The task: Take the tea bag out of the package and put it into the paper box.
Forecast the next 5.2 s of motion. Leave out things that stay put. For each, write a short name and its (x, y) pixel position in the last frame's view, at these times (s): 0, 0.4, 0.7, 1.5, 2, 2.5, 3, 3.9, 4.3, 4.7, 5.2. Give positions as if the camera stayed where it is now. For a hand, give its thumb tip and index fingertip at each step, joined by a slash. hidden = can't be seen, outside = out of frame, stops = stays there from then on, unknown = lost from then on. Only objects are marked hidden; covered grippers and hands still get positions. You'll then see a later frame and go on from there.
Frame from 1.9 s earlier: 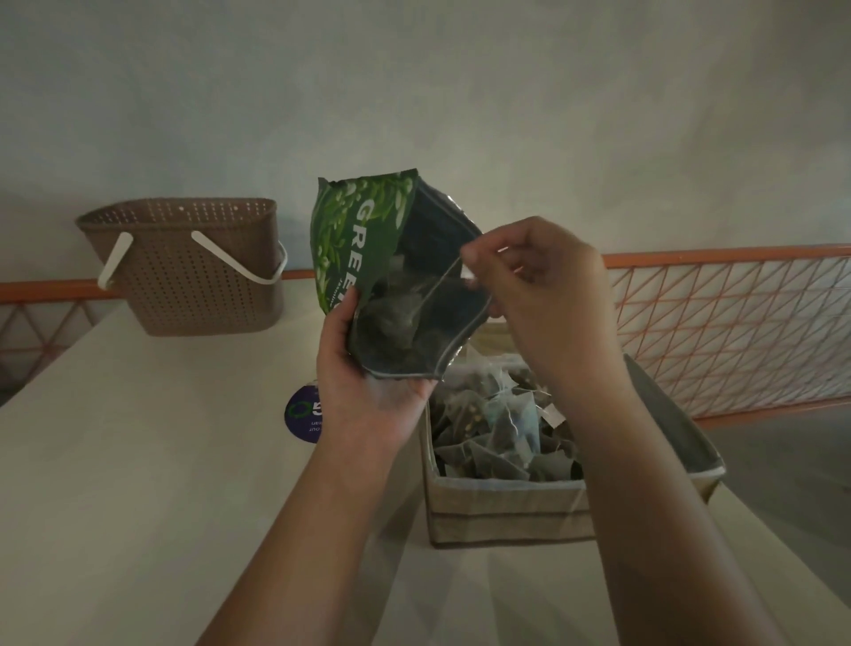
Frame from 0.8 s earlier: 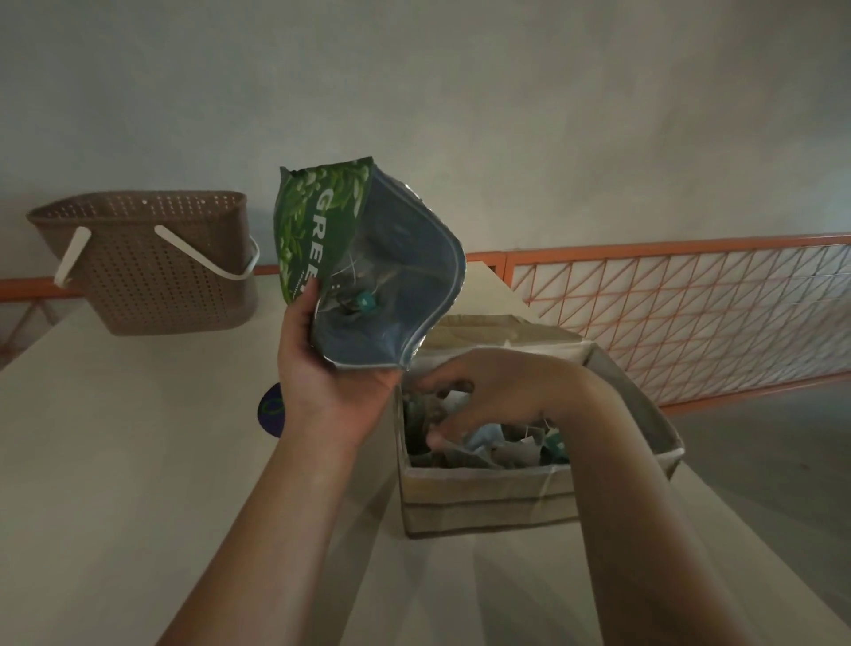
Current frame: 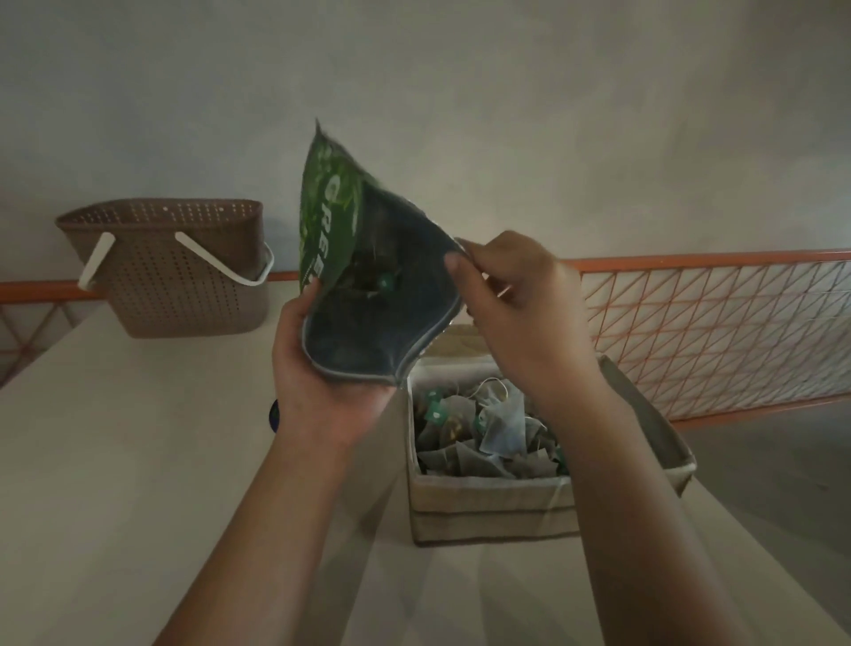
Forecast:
green tea pouch: (370, 266) (355, 253) (371, 269) (365, 267) (363, 269) (374, 269) (385, 273) (374, 273) (373, 273) stops
pyramid tea bag with green tag: hidden hidden (381, 343) (476, 277) (565, 221) (428, 382) (481, 351) (456, 418) hidden hidden hidden
left hand: (330, 283)/(382, 263) (320, 274)/(362, 250) (329, 284)/(371, 268) (328, 284)/(368, 262) (320, 283)/(355, 263) (338, 285)/(380, 268) (344, 287)/(384, 273) (336, 289)/(367, 273) (334, 286)/(371, 272) (330, 282)/(366, 264) (340, 289)/(381, 271)
right hand: (461, 250)/(445, 259) (460, 258)/(449, 277) (449, 280)/(446, 283) (473, 288)/(492, 285) (546, 222)/(555, 200) (427, 305)/(415, 284) (462, 236)/(465, 225) (479, 305)/(482, 330) (446, 426)/(438, 419) (427, 343)/(446, 352) (393, 309)/(404, 313)

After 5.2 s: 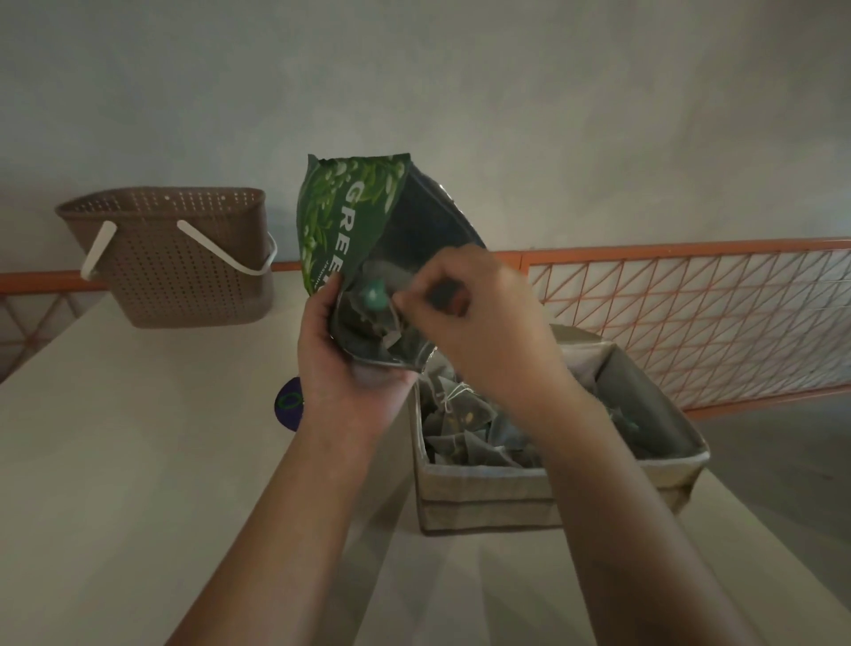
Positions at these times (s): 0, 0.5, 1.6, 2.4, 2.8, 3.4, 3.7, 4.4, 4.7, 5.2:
green tea pouch: (382, 253) (381, 260) (386, 258) (408, 253) (387, 254) (378, 250) (377, 247) (378, 234) (396, 264) (379, 241)
pyramid tea bag with green tag: (376, 314) (496, 337) hidden hidden hidden hidden hidden hidden hidden hidden
pyramid tea bag with white tag: hidden hidden (466, 315) (448, 440) stops
pyramid tea bag: hidden hidden (381, 311) (409, 335) (439, 276) (462, 383) (468, 395) hidden hidden hidden
pyramid tea bag with green tag: hidden hidden hidden hidden hidden hidden hidden hidden (369, 315) (396, 349)
left hand: (346, 277)/(388, 258) (345, 270)/(381, 249) (349, 277)/(385, 252) (365, 286)/(410, 270) (349, 280)/(383, 260) (342, 279)/(378, 259) (339, 277)/(371, 255) (334, 270)/(379, 247) (353, 276)/(397, 256) (348, 276)/(385, 257)
right hand: (401, 296)/(412, 300) (479, 327)/(494, 316) (506, 221)/(494, 229) (382, 329)/(396, 335) (433, 292)/(426, 252) (435, 420)/(440, 381) (476, 402)/(503, 378) (464, 266)/(488, 272) (465, 316)/(486, 316) (432, 300)/(462, 313)

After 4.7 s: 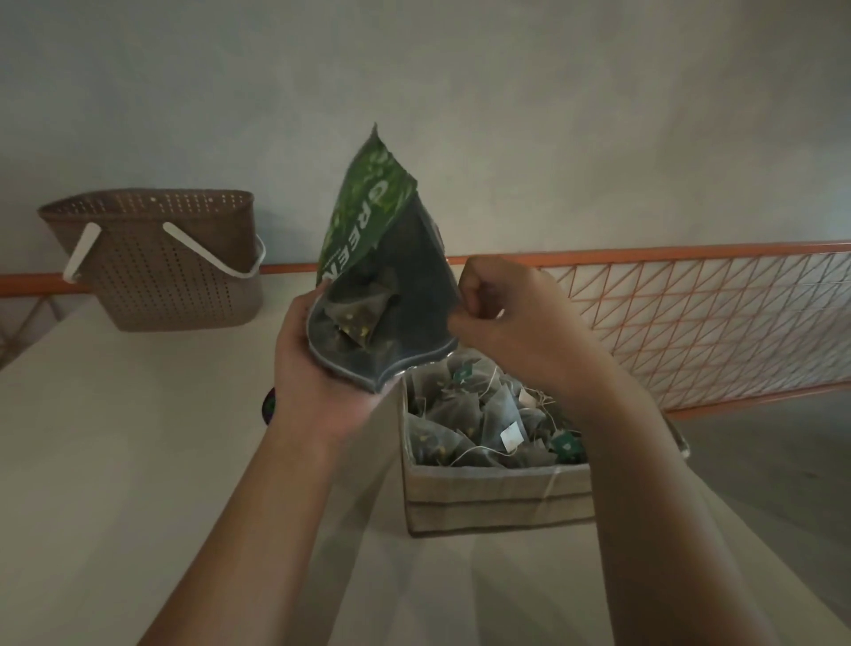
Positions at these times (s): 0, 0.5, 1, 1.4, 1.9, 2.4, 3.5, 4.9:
green tea pouch: (383, 266) (366, 244) (370, 243) (370, 246) (380, 248) (380, 249) (377, 254) (370, 249)
pyramid tea bag with green tag: (356, 317) (384, 351) (427, 329) (506, 281) (433, 379) hidden hidden hidden
pyramid tea bag with white tag: hidden (351, 310) (352, 313) (355, 318) (365, 321) (372, 319) (478, 375) hidden
pyramid tea bag with white tag: hidden hidden hidden hidden hidden hidden (364, 298) (379, 343)
left hand: (340, 278)/(385, 259) (335, 279)/(373, 260) (333, 283)/(367, 264) (331, 285)/(359, 260) (346, 287)/(375, 262) stops
right hand: (451, 318)/(472, 318) (419, 302)/(448, 315) (397, 332)/(411, 333) (487, 272)/(503, 272) (453, 390)/(449, 388) (415, 295)/(408, 293) (472, 343)/(461, 339) (459, 314)/(467, 299)

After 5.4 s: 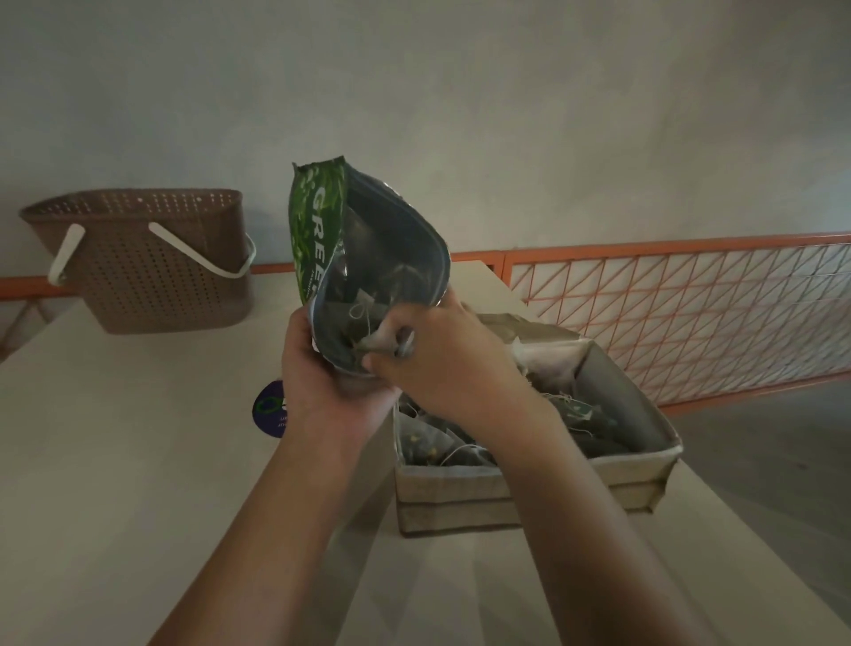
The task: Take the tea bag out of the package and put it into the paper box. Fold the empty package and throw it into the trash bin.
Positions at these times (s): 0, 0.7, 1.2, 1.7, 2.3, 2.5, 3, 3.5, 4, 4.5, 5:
green tea pouch: (363, 260) (352, 256) (376, 261) (371, 259) (396, 246) (388, 250) (352, 243) (335, 181) (290, 298) (193, 346) (144, 388)
pyramid tea bag with white tag: (380, 344) (524, 266) (461, 367) (461, 367) hidden hidden hidden hidden hidden hidden hidden
pyramid tea bag with white tag: (342, 324) (342, 321) (361, 325) (362, 320) (378, 330) (406, 350) (473, 390) hidden hidden hidden hidden
left hand: (336, 293)/(376, 270) (322, 280)/(358, 259) (343, 284)/(379, 265) (340, 284)/(379, 261) (352, 290)/(397, 266) (349, 283)/(384, 264) (328, 280)/(368, 271) (289, 252)/(272, 255) (171, 228)/(200, 240) outside outside
right hand: (366, 351)/(378, 339) (514, 252)/(516, 233) (483, 344)/(464, 341) (419, 292)/(412, 295) (370, 331)/(374, 315) (387, 358)/(374, 351) (394, 341)/(423, 252) (440, 239)/(438, 225) (457, 244)/(476, 196) (294, 236)/(323, 224) (274, 346)/(275, 384)

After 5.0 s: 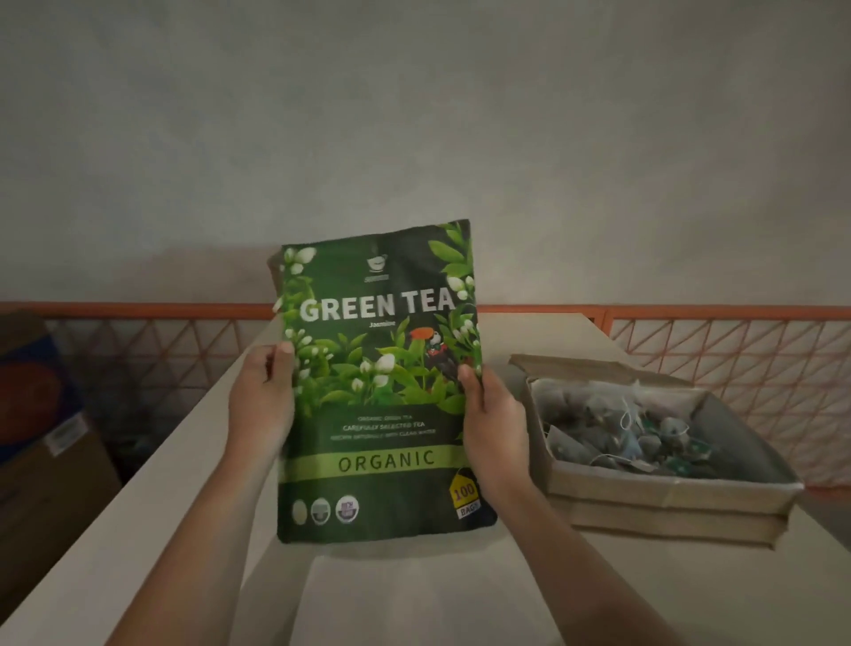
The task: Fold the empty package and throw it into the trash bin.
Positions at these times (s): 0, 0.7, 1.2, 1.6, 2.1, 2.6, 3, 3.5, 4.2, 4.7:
green tea pouch: (382, 384) (358, 363) (375, 403) (390, 414) (388, 406) (390, 478) (402, 409) (387, 434) (383, 397) (388, 288)
left hand: (280, 340)/(291, 357) (276, 380)/(286, 398) (340, 419)/(332, 410) (343, 429)/(344, 419) (295, 402)/(320, 418) (325, 426)/(338, 438) (333, 440)/(315, 409) (364, 443)/(362, 420) (331, 377)/(354, 372) (359, 243)/(357, 282)
right hand: (470, 364)/(461, 391) (447, 393)/(448, 422) (447, 412)/(438, 408) (455, 415)/(445, 405) (467, 414)/(451, 403) (460, 422)/(452, 420) (452, 387)/(417, 396) (407, 442)/(418, 410) (429, 397)/(417, 378) (436, 255)/(414, 243)

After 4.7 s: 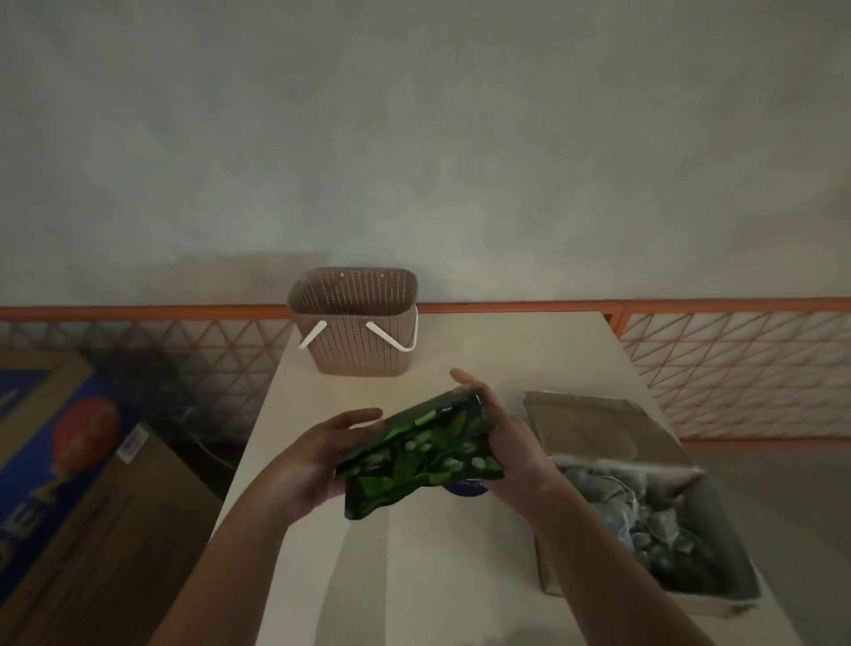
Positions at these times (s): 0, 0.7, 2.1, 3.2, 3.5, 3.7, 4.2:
green tea pouch: (420, 450) (520, 410) outside outside outside outside outside
left hand: (394, 440)/(389, 419) (508, 390)/(511, 394) (801, 503)/(812, 506) outside outside outside/(705, 644) outside/(807, 629)
right hand: (464, 396)/(443, 383) (567, 367)/(550, 383) outside outside outside/(768, 643) outside outside/(840, 627)

